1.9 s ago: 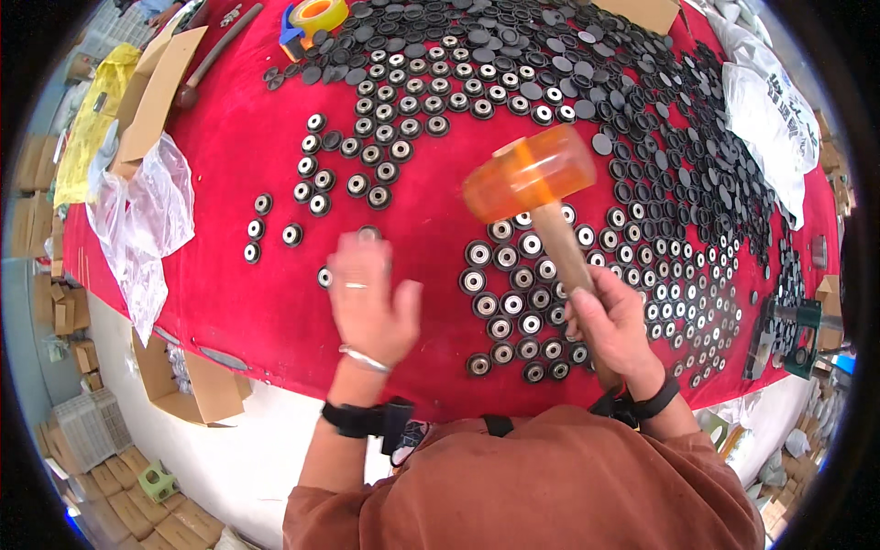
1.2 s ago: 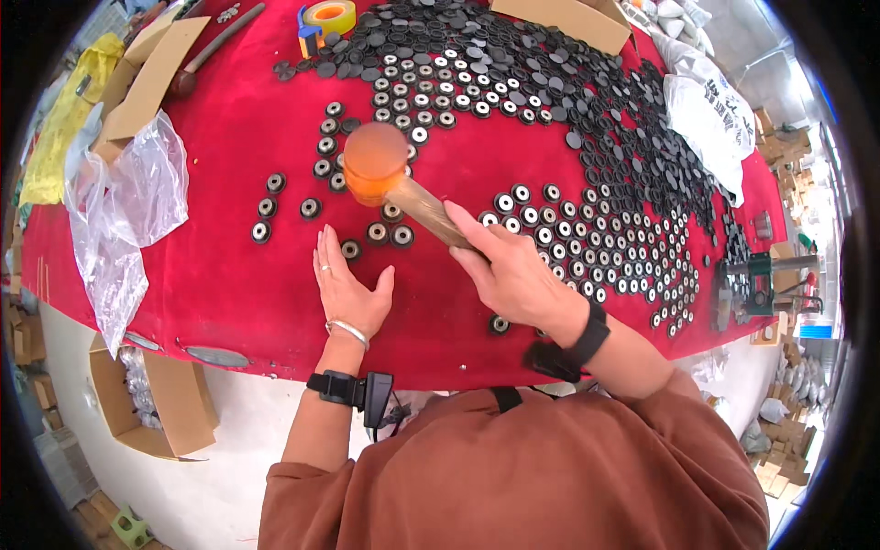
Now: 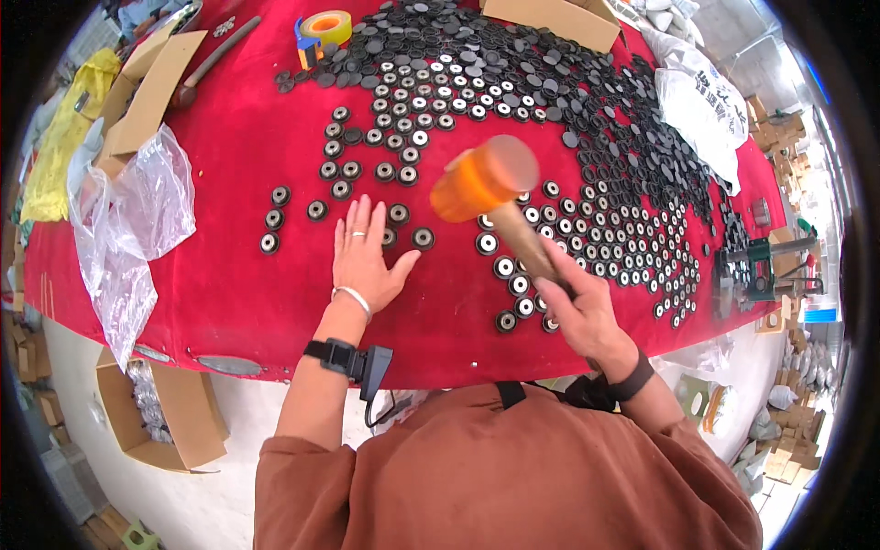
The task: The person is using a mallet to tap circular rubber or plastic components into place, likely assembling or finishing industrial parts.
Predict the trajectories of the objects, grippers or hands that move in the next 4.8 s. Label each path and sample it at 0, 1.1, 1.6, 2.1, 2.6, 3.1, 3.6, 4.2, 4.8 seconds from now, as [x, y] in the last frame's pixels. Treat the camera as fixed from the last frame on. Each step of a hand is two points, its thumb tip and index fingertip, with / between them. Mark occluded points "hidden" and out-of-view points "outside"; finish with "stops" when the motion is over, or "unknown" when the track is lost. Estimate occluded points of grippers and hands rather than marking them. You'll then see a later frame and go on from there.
orange mallet with wooden handle: [509, 220] [497, 174] [456, 188] [478, 216] [528, 187] [536, 191] [507, 165] [480, 154] [556, 147]
left hand: [411, 255]/[380, 207] [441, 220]/[428, 178] [425, 247]/[398, 200] [385, 253]/[371, 207] [438, 222]/[408, 181] [443, 176]/[418, 140] [460, 216]/[445, 172] [411, 213]/[398, 182] [479, 186]/[476, 148]
right hand: [537, 289]/[537, 242] [520, 231]/[524, 195] [489, 243]/[488, 200] [513, 278]/[512, 228] [546, 253]/[551, 209] [558, 253]/[561, 215] [530, 223]/[534, 186] [503, 216]/[505, 167] [567, 199]/[571, 169]

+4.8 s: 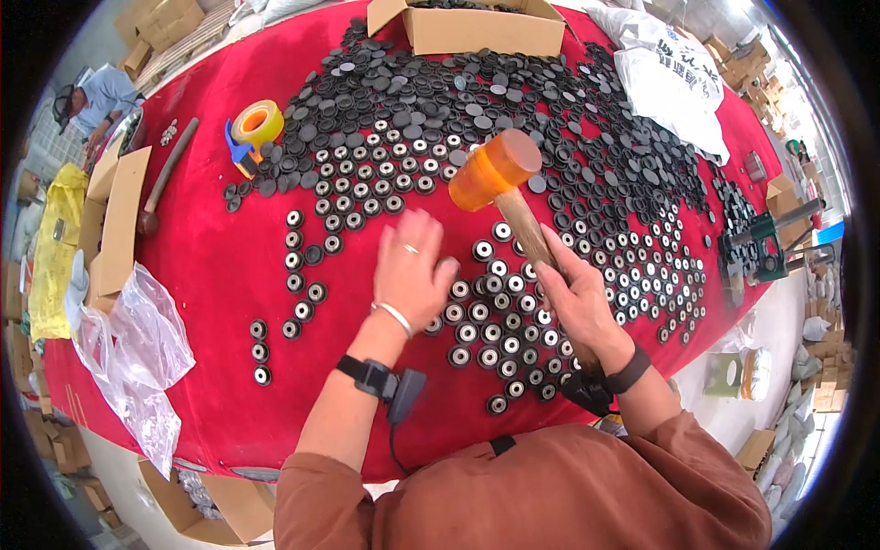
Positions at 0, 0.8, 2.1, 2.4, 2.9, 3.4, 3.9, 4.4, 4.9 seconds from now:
orange mallet with wooden handle: [514, 208] [464, 246] [434, 268] [404, 270] [405, 279] [672, 316] [653, 329] [626, 307] [641, 303]
left hand: [444, 265]/[431, 224] [398, 289]/[377, 256] [390, 311]/[357, 268] [376, 317]/[340, 274] [365, 309]/[335, 270] [460, 267]/[448, 217] [477, 424]/[464, 342] [517, 388]/[515, 313] [569, 373]/[566, 346]
right hand: [535, 268]/[537, 227] [503, 295]/[499, 250] [482, 309]/[472, 265] [457, 309]/[446, 261] [471, 321]/[457, 276] [619, 366]/[629, 355] [590, 368]/[601, 358] [567, 345]/[586, 334] [584, 337]/[593, 324]

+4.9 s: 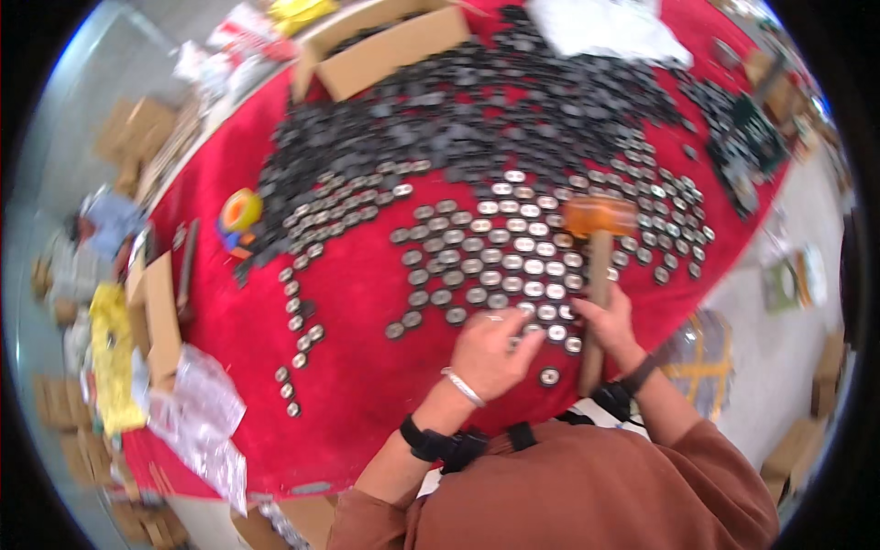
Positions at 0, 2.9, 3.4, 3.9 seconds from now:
orange mallet with wooden handle: [601, 250] [488, 300] stops
left hand: [540, 344]/[530, 318] [448, 537]/[497, 499] [421, 512]/[476, 470] [424, 503]/[481, 456]

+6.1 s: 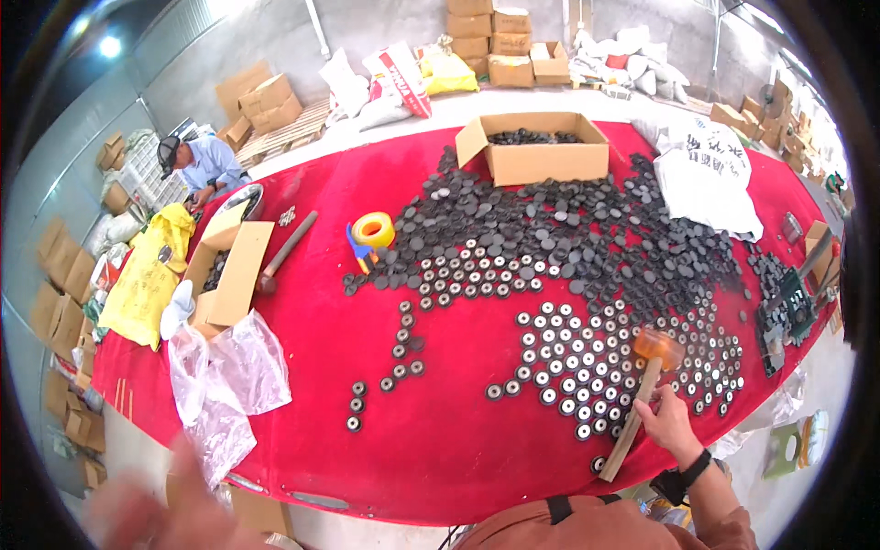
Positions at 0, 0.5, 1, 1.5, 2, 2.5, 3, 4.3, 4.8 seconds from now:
orange mallet with wooden handle: [650, 374] [667, 370] [673, 289] [493, 360] [472, 364] [502, 411] [457, 388] [584, 364] [484, 389]
left hand: [127, 493]/outside [379, 410]/[341, 385] [442, 391]/[425, 364] [462, 430]/[424, 392] [461, 430]/[423, 397] [467, 435]/[411, 389] [450, 422]/[393, 392] [490, 406]/[448, 352] [474, 435]/[427, 380]
right hand: [638, 410]/[657, 399] [657, 391]/[656, 393] [654, 356]/[643, 347] [517, 402]/[516, 359] [500, 407]/[490, 368] [526, 443]/[510, 406] [495, 420]/[475, 386] [600, 412]/[602, 373] [525, 421]/[512, 387]

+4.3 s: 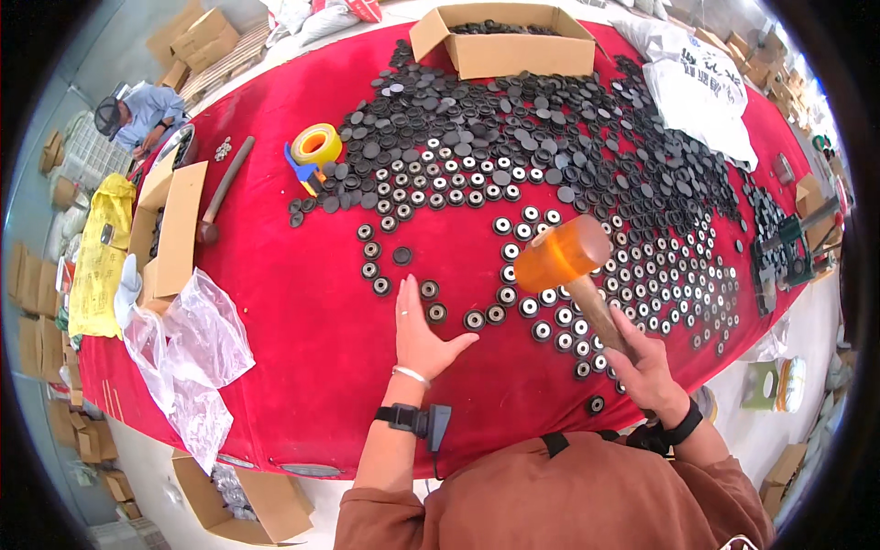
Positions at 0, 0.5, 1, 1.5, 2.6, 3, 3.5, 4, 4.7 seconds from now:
orange mallet with wooden handle: [582, 289] [464, 317] [541, 283] [513, 291] [463, 300] [445, 319] [431, 348] [479, 355] [564, 284]
empty black plastic cap: [401, 256] [401, 256] [401, 256] [401, 256] [401, 256] [401, 256] [401, 256] [401, 256] [404, 238]
left hand: [475, 340]/[420, 279] [460, 374]/[399, 317] [482, 308]/[443, 262] [418, 262]/[389, 216] [439, 362]/[373, 326] [443, 363]/[369, 326] [410, 371]/[352, 337] [415, 360]/[367, 326] [413, 253]/[406, 238]
right hand: [607, 354]/[610, 308] [520, 361]/[502, 323] [573, 343]/[570, 301] [552, 346]/[547, 304] [512, 349]/[498, 308] [497, 362]/[476, 320] [491, 378]/[467, 344] [536, 389]/[514, 355] [593, 335]/[590, 293]

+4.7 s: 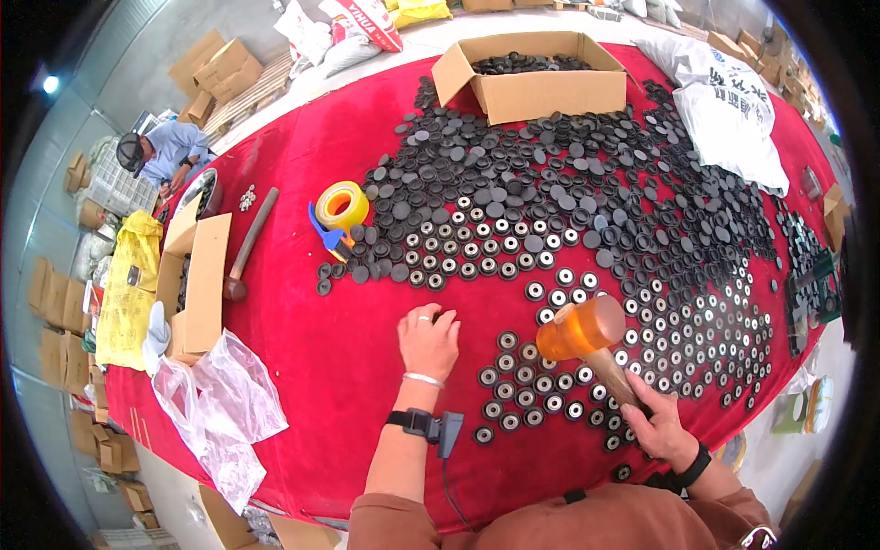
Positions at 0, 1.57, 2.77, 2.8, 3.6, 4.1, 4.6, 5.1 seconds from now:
orange mallet with wooden handle: [601, 362] [587, 356] [592, 358] [592, 358] [594, 351] [593, 335] [518, 297] [499, 274]
empty black plastic cap: [437, 316] [345, 305] stops
left hand: [447, 323]/[440, 308] [461, 353]/[453, 320] [495, 302]/[477, 265] [493, 288]/[474, 251] [495, 304]/[498, 272] [446, 366]/[410, 328] [467, 388]/[420, 351] unknown
right hand: [626, 412]/[627, 372] [610, 406]/[614, 365] [614, 410]/[619, 369] [614, 410]/[619, 369] [614, 407]/[618, 365] [608, 395]/[615, 368] [551, 339]/[546, 296] [527, 315]/[521, 276]

